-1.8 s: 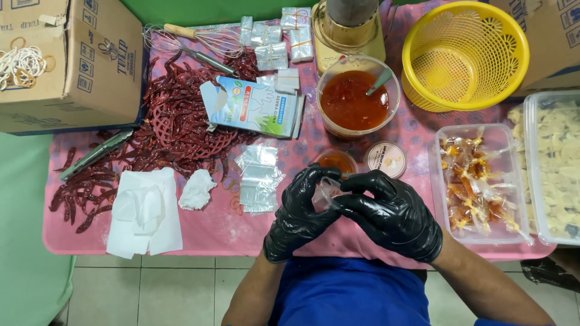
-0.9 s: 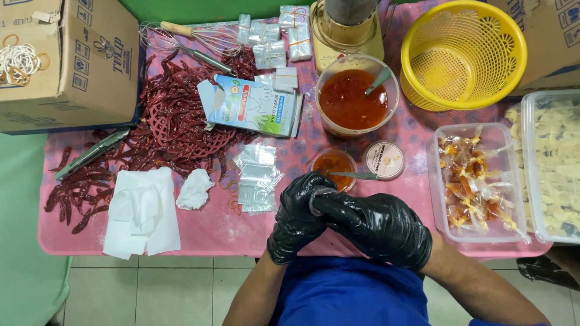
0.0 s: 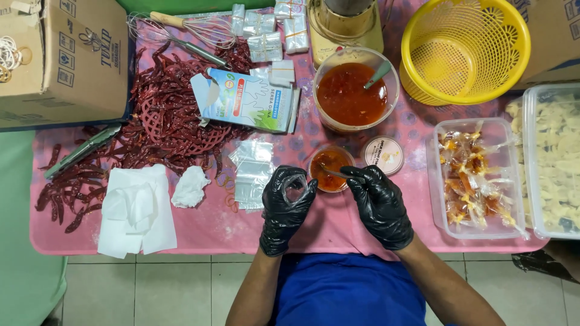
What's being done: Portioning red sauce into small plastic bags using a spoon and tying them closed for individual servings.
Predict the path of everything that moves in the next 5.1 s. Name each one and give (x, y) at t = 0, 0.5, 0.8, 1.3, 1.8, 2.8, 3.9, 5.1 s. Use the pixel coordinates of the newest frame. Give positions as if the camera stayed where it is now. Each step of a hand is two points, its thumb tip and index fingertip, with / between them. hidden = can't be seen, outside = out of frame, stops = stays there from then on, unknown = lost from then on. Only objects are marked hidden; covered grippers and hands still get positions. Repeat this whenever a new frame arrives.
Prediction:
small clear plastic bag: (295, 189) (292, 189) (288, 188) (287, 188) (290, 180) (302, 173) (308, 181) (284, 184)
long metal spoon: (343, 176) (343, 175) (356, 180) (366, 170) (371, 168) (391, 164) (342, 189) (362, 171)
left hand: (320, 176)/(303, 175) (317, 179)/(301, 173) (314, 177)/(297, 172) (315, 174)/(298, 172) (318, 166)/(301, 161) (314, 161)/(305, 158) (320, 163)/(314, 159) (308, 168)/(296, 171)
right hand: (348, 177)/(343, 165) (361, 180)/(353, 173) (380, 181)/(369, 177) (401, 171)/(391, 165) (406, 164)/(396, 163) (438, 158)/(422, 157) (377, 180)/(374, 191) (394, 159)/(385, 162)

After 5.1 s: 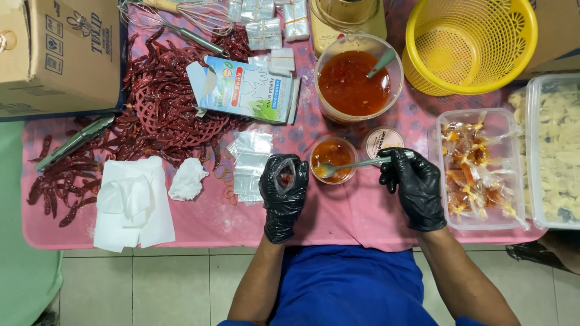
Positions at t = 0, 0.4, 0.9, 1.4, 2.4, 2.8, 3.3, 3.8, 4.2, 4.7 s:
small clear plastic bag: (285, 177) (288, 176) (308, 173) (305, 174) (290, 173) (298, 172) (311, 177) (311, 180) (284, 177) (304, 181)
long metal spoon: (364, 164) (371, 159) (385, 163) (343, 188) (369, 161) (387, 159) (352, 184) (339, 188) (374, 165) (341, 163)
left hand: (309, 160)/(297, 163) (313, 156)/(298, 159) (316, 164)/(311, 159) (321, 157)/(308, 156) (311, 157)/(294, 154) (316, 157)/(302, 156) (328, 161)/(316, 159) (320, 161)/(313, 157) (303, 165)/(298, 166) (326, 173)/(312, 163)
right hand: (397, 152)/(388, 154) (411, 146)/(400, 146) (435, 147)/(414, 148) (372, 198)/(371, 193) (408, 147)/(396, 148) (425, 144)/(412, 146) (372, 176)/(366, 185) (376, 174)/(368, 183) (417, 157)/(397, 158) (376, 173)/(388, 148)

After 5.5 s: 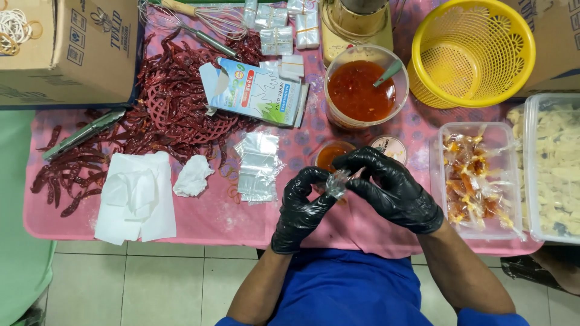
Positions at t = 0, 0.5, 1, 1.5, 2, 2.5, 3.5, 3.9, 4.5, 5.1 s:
small clear plastic bag: (335, 187) (344, 181) (349, 180) (343, 180) (344, 176) (341, 179) (342, 181) (347, 177) (339, 170) (336, 162)
left hand: (342, 191)/(330, 176) (345, 193)/(337, 181) (346, 190)/(337, 184) (340, 185)/(337, 177) (341, 184)/(332, 179) (341, 186)/(331, 178) (358, 182)/(350, 167) (359, 182)/(348, 165) (348, 174)/(338, 174) (347, 169)/(334, 163)
right hand: (346, 178)/(339, 165) (339, 179)/(340, 167) (336, 188)/(338, 161) (368, 170)/(374, 151) (348, 188)/(353, 155) (363, 166)/(365, 159) (360, 173)/(364, 169) (343, 178)/(347, 159) (368, 168)/(368, 141) (361, 146)/(362, 145)

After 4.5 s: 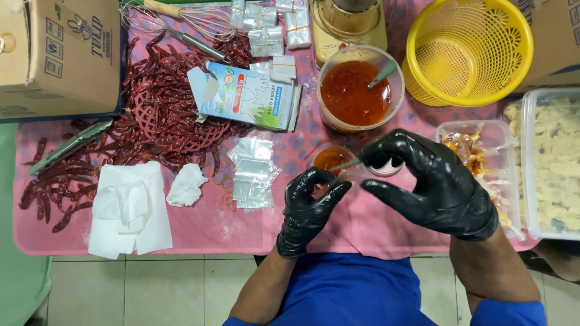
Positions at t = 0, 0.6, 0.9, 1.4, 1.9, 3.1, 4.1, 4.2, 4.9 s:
small clear plastic bag: (337, 179) (334, 172) (334, 181) (343, 185) (347, 182) hidden (346, 198) (349, 206) (354, 207)
left hand: (346, 183)/(336, 184) (345, 177)/(332, 171) (348, 183)/(341, 174) (367, 174)/(347, 152) (361, 181)/(340, 161) (338, 190)/(338, 176) (346, 185)/(340, 169) (356, 201)/(353, 180) (356, 208)/(353, 192)
right hand: (367, 183)/(366, 155) (359, 156)/(360, 156) (348, 169)/(348, 171) (344, 164)/(348, 174) (357, 160)/(362, 168) (359, 189)/(337, 175) (366, 210)/(352, 205) (366, 193)/(354, 189) (373, 216)/(358, 198)

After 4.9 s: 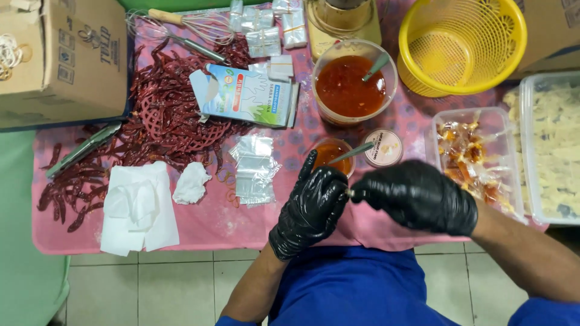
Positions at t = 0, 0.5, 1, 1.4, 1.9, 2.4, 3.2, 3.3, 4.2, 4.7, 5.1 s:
small clear plastic bag: (349, 193) (342, 175) (347, 150) (340, 147) (337, 145) (327, 158) (326, 164) (332, 173) (336, 197) stops
left hand: (351, 194)/(347, 179) (340, 171)/(341, 162) (338, 145)/(332, 142) (330, 142)/(327, 144) (331, 146)/(320, 150) (331, 156)/(323, 153) (330, 163)/(322, 163) (328, 169)/(323, 171) (335, 184)/(330, 181) (335, 187)/(330, 180) (341, 187)/(337, 183)
right hand: (367, 201)/(352, 184) (363, 160)/(357, 158) (343, 144)/(341, 139) (338, 155)/(347, 158) (337, 158)/(337, 159) (342, 163)/(338, 158) (344, 163)/(339, 166) (343, 161)/(336, 154) (340, 174)/(337, 172) (336, 186)/(341, 181) (340, 169)/(343, 189)

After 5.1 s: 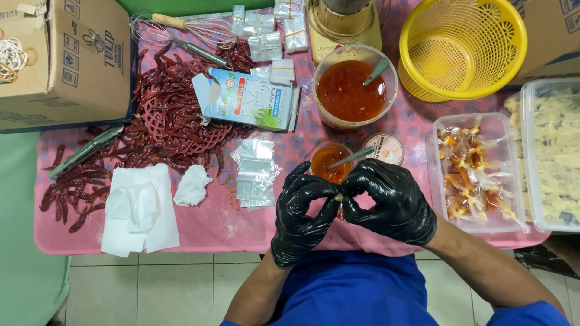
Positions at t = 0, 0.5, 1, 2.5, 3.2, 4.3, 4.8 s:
small clear plastic bag: (340, 204) (339, 203) (337, 206) (337, 200) (330, 190) (347, 199) hidden
left hand: (340, 192)/(336, 189) (337, 194)/(335, 191) (329, 197)/(331, 191) (343, 194)/(341, 188) (343, 192)/(335, 180) (357, 209)/(353, 189) (194, 177)/(175, 170)
right hand: (340, 175)/(342, 195) (341, 175)/(342, 195) (341, 185)/(340, 185) (353, 168)/(344, 179) (344, 181)/(344, 176) (363, 194)/(359, 193) (507, 167)/(521, 150)

